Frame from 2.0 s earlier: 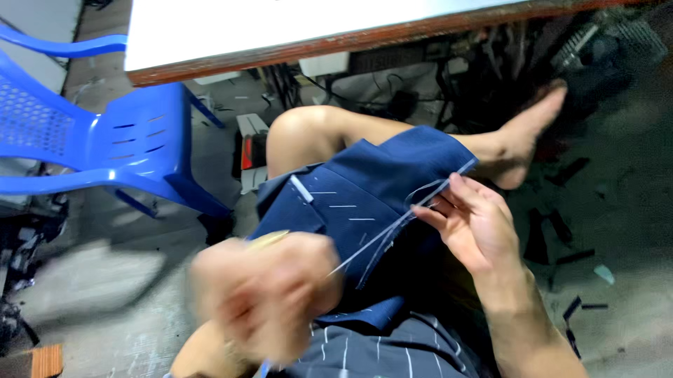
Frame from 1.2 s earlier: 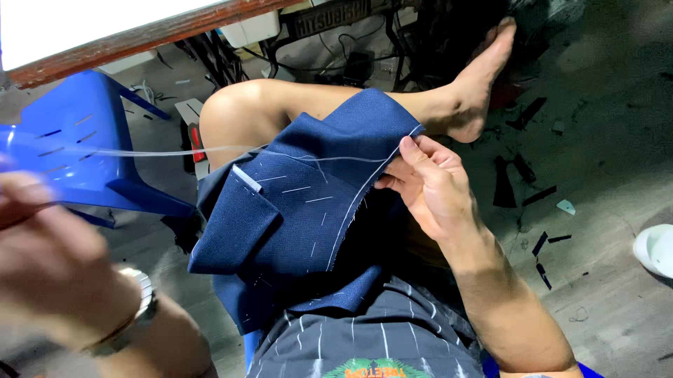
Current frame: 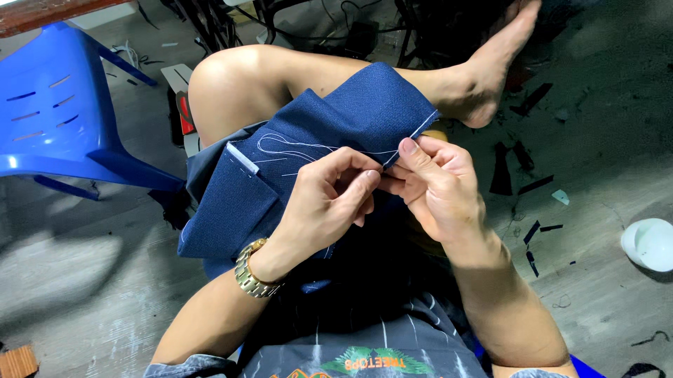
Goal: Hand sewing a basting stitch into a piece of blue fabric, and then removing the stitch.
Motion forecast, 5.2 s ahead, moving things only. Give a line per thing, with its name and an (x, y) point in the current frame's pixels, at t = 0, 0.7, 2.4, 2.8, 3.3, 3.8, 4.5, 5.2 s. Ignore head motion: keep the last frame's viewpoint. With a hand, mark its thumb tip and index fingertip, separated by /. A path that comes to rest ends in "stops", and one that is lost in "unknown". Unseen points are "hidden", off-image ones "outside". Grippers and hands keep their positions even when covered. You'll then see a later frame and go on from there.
blue fabric piece: (300, 152) (298, 152) (303, 178) (302, 155) stops
needle with white thread: (324, 148) (308, 149) (187, 149) (322, 154) (322, 153) (321, 149) (324, 150) (312, 157)
left hand: (372, 173)/(383, 173) (370, 169)/(379, 167) (51, 175)/(94, 198) (371, 185)/(376, 190) (376, 178)/(376, 183) (378, 170)/(378, 178) (377, 175)/(382, 177) (384, 170)/(386, 156)
right hand: (406, 144)/(388, 145) (391, 149)/(383, 150) (407, 139)/(396, 144) (407, 141)/(412, 166) (404, 145)/(399, 158) (405, 144)/(408, 166) (399, 149)/(393, 157) (403, 154)/(385, 143)

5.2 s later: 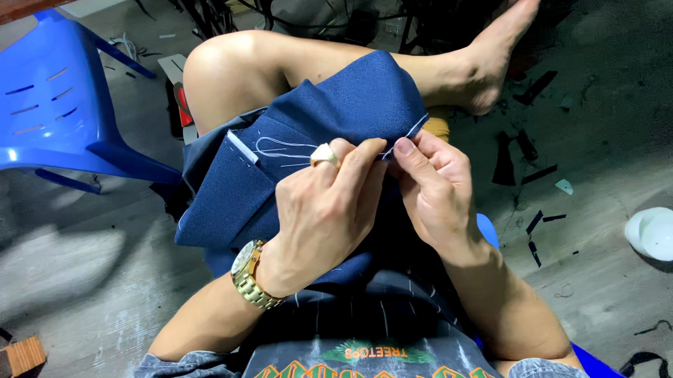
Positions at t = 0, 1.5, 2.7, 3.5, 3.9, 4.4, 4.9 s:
blue fabric piece: (298, 142) (297, 166) (294, 144) stops
needle with white thread: (307, 147) (215, 192) (311, 148) (311, 148) (312, 148) (315, 150) (317, 151)
left hand: (380, 159)/(382, 145) (66, 174)/(84, 189) (362, 173)/(372, 170) (366, 171)/(373, 173) (364, 172)/(372, 173) (348, 176)/(356, 175) (352, 178)/(357, 180)
right hand: (400, 144)/(381, 133) (401, 130)/(386, 135) (377, 163)/(384, 145) (388, 150)/(394, 140) (385, 151)/(389, 141) (388, 150)/(394, 141) (393, 148)/(399, 142)

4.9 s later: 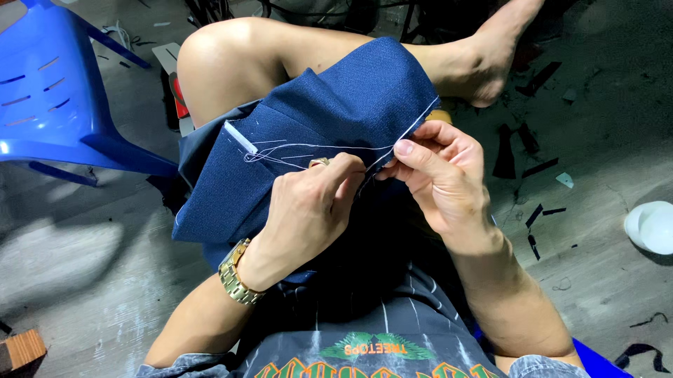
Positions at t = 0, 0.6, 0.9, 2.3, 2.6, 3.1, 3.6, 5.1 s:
blue fabric piece: (298, 140) (296, 141) (295, 142) (301, 159) (300, 125) (300, 142) (298, 142) (306, 156)
needle with white thread: (321, 147) (303, 155) (300, 159) (179, 149) (343, 152) (304, 157) (304, 158) (307, 281)
left hand: (356, 175)/(361, 177) (386, 163)/(382, 151) (377, 173)/(391, 168) (1, 241)/(23, 223) (333, 168)/(340, 165) (368, 175)/(370, 180) (369, 172)/(373, 179) (192, 344)/outside
right hand: (398, 145)/(404, 138) (394, 154)/(404, 137) (391, 153)/(391, 144) (402, 127)/(398, 140) (383, 161)/(400, 146) (386, 163)/(399, 156) (396, 154)/(409, 151) (401, 144)/(414, 143)

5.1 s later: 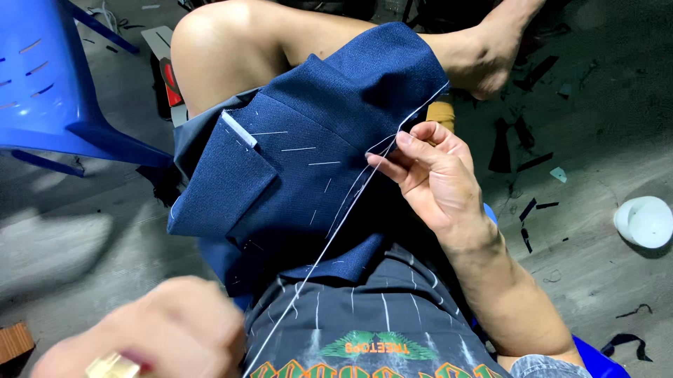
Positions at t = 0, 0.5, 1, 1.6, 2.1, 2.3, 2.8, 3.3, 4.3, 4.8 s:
blue fabric piece: (303, 149) (303, 148) (300, 151) (299, 133) (298, 133) (298, 133) (300, 133) (299, 133) (304, 149) (305, 150)
needle with white thread: (305, 281) (289, 214) (274, 150) (309, 149) (308, 148) (308, 148) (312, 150) (315, 153) (285, 274) (216, 185)
right hand: (402, 138)/(415, 137) (403, 134)/(412, 135) (381, 166)/(395, 157) (384, 165)/(399, 162) (383, 166)/(401, 164) (382, 168)/(402, 164) (392, 155)/(403, 154) (390, 158)/(404, 155) (398, 149)/(410, 147) (386, 165)/(397, 159)

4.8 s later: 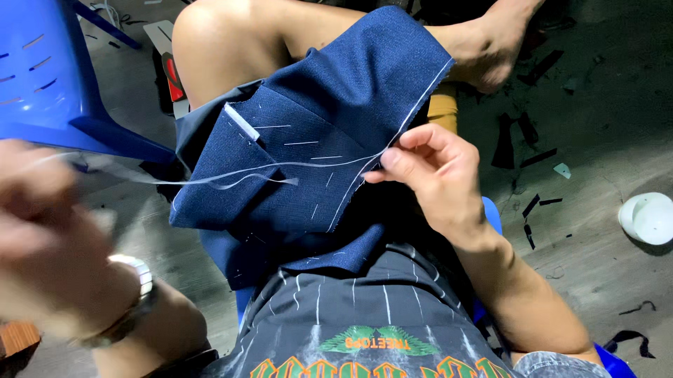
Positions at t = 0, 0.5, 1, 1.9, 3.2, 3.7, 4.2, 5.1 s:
blue fabric piece: (305, 142) (304, 126) (303, 126) (304, 128) (305, 137) (303, 141) (300, 123) (302, 124)
needle with white thread: (216, 177) (285, 164) (285, 162) (294, 161) (329, 202) (333, 182) (337, 167) (287, 164)
left hand: (30, 189)/(55, 198) (364, 176)/(365, 180) (361, 174)/(364, 179) (364, 174)/(363, 178) (242, 221)/(245, 221) unknown
right hand: (386, 157)/(398, 151) (379, 164)/(394, 158) (379, 164)/(397, 159) (385, 155)/(397, 155) (395, 142)/(408, 137) (393, 146)/(406, 143) (372, 173)/(388, 164) (376, 170)/(394, 167)

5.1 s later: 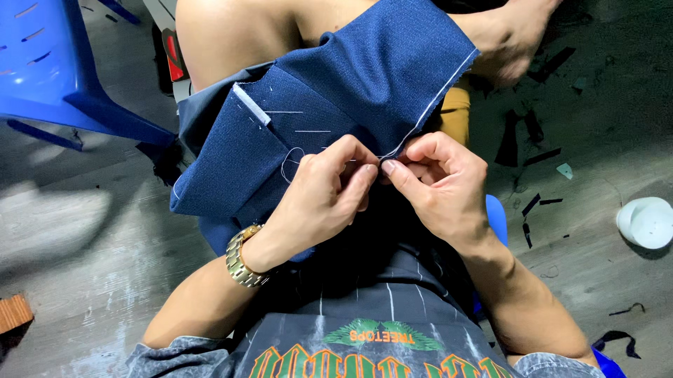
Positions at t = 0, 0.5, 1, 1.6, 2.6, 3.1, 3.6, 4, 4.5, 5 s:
blue fabric piece: (312, 113) (314, 115) (315, 114) (314, 113) (318, 103) (330, 125) (328, 124) (314, 115) stops
needle with white thread: (297, 155) (298, 157) (302, 160) (301, 159) (391, 157) (304, 250) (291, 142) (315, 144) stops
left hand: (373, 170)/(375, 174) (371, 174)/(372, 176) (367, 178)/(365, 178) (357, 174)/(361, 181) (358, 165)/(352, 164) (216, 361)/(205, 332) (153, 99)/(193, 135) (368, 169)/(368, 175) stops
right hand: (387, 165)/(406, 163) (398, 149)/(410, 146) (397, 153)/(410, 153) (385, 153)/(394, 160) (402, 134)/(417, 139) (411, 132)/(428, 131) (387, 158)/(401, 147) (388, 160)/(402, 156) (388, 162)/(402, 162) (387, 163)/(402, 163)

